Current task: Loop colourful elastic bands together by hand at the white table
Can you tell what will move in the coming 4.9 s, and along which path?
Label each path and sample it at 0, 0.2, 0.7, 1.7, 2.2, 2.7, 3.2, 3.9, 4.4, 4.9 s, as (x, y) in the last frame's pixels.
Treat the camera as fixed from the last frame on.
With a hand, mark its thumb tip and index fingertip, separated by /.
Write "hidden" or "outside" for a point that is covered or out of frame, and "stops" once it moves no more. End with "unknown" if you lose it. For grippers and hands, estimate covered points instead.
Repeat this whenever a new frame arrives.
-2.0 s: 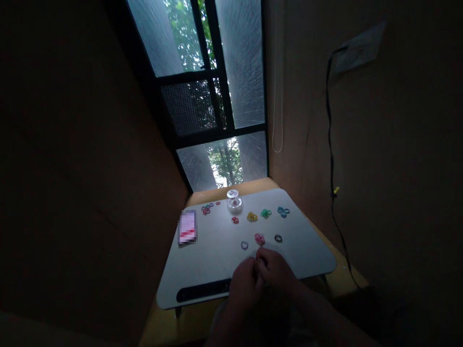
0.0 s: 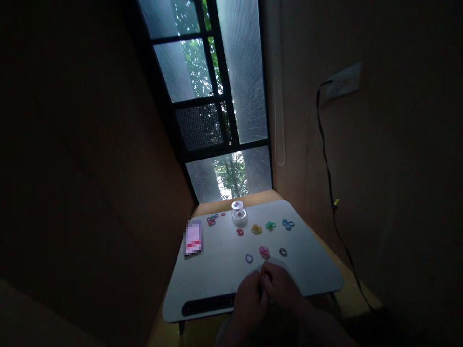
left hand: (265, 286)/(266, 286) (266, 287)/(266, 286) (265, 289)/(266, 287) (265, 284)/(266, 285) (260, 276)/(262, 281) (261, 274)/(262, 276) (259, 274)/(258, 279) (261, 275)/(259, 281) stops

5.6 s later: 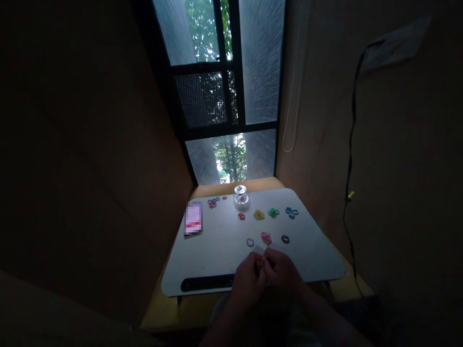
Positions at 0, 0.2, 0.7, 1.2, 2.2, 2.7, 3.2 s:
left hand: (264, 265)/(263, 267) (263, 266)/(262, 268) (264, 265)/(263, 268) (265, 265)/(263, 266) (266, 257)/(267, 257) (264, 255)/(264, 258) (262, 255)/(260, 259)

